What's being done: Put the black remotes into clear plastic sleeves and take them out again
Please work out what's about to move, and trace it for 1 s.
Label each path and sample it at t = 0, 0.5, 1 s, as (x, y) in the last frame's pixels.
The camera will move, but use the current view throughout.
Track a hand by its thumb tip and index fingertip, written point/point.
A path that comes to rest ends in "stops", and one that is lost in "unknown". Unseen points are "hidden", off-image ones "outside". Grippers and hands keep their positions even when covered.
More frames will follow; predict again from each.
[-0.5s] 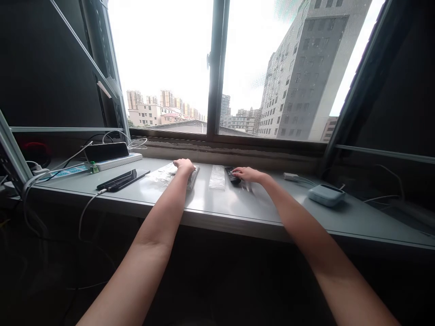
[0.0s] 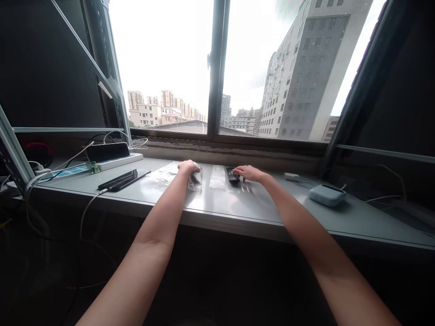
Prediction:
white remote in clear plastic sleeve: (195, 178) (202, 153) (203, 156)
left hand: (201, 172)/(194, 172) (197, 146)/(198, 150) (197, 151)/(202, 153)
right hand: (233, 170)/(233, 174) (233, 165)/(232, 165) (221, 165)/(216, 164)

